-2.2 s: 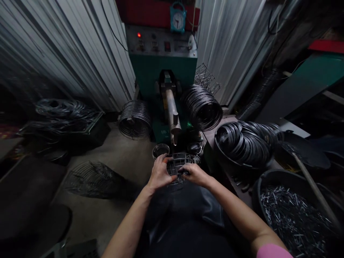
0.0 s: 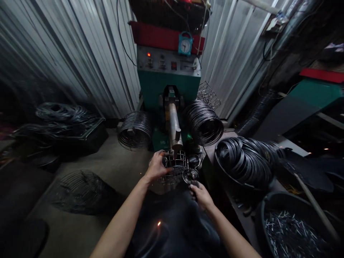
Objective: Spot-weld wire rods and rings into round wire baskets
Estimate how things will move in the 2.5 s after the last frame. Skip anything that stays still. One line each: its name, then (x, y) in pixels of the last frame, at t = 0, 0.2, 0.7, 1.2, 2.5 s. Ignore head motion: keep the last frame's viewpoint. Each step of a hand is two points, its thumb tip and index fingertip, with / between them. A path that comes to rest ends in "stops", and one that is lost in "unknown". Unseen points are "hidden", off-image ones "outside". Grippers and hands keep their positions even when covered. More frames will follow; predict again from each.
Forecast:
round wire basket: (172, 168) (172, 168) (172, 162) (170, 163) (178, 184)
small bunch of short wire rods: (193, 191) (197, 204) (198, 197) (202, 210) hidden
left hand: (171, 168)/(169, 155) (171, 168)/(169, 154) (170, 161)/(168, 150) (166, 171)/(157, 151) (171, 190)/(172, 172)
right hand: (190, 187)/(190, 187) (193, 193)/(193, 191) (198, 191)/(198, 191) (198, 208)/(195, 207) (180, 191)/(175, 188)

